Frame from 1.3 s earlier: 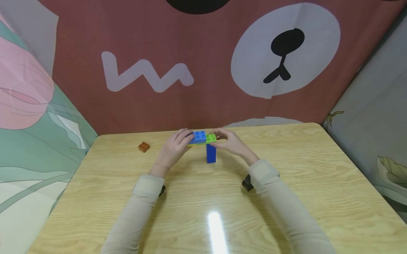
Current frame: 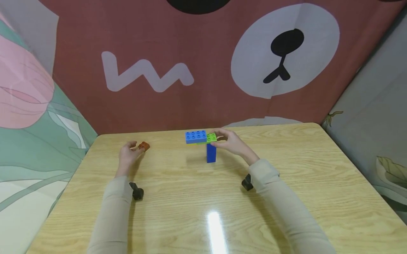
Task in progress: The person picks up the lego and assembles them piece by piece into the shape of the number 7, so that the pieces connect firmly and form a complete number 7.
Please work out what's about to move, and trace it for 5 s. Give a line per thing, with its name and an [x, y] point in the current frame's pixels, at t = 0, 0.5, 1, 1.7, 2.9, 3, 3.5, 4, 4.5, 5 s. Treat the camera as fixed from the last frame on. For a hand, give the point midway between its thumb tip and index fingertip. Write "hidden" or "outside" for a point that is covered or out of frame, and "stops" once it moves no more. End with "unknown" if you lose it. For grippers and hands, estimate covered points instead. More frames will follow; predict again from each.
small brown lego brick: [144, 147] [144, 147] [144, 147] [168, 121] [201, 128] [202, 129] [204, 129] [212, 131] [212, 135] [212, 136]
left hand: [140, 145] [143, 147] [143, 146] [168, 123] [201, 128] [202, 128] [202, 130] [204, 136] [206, 138] [207, 140]
right hand: [211, 139] [211, 139] [211, 139] [211, 138] [209, 134] [208, 132] [207, 126] [216, 128] [212, 133] [212, 138]

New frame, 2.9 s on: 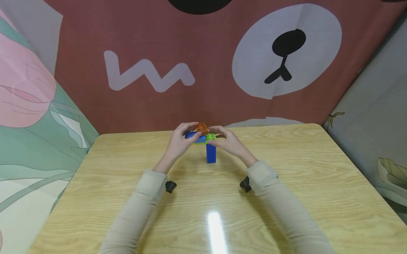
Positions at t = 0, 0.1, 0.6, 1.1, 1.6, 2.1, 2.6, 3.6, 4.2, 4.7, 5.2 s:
small brown lego brick: [202, 128] [202, 129] [205, 129] [213, 131] [213, 135] [213, 137] [213, 137] [213, 136] [213, 133] [215, 137] [214, 145]
blue, green and yellow lego assembly: [207, 144] [207, 144] [208, 144] [207, 144] [207, 144] [208, 144] [208, 145] [207, 144] [208, 143] [211, 150] [211, 157]
left hand: [202, 128] [203, 128] [203, 130] [204, 136] [207, 139] [208, 140] [208, 141] [195, 135] [191, 135] [193, 138] [195, 147]
right hand: [210, 134] [209, 132] [208, 126] [216, 128] [213, 133] [213, 139] [214, 139] [214, 136] [218, 135] [220, 140] [220, 147]

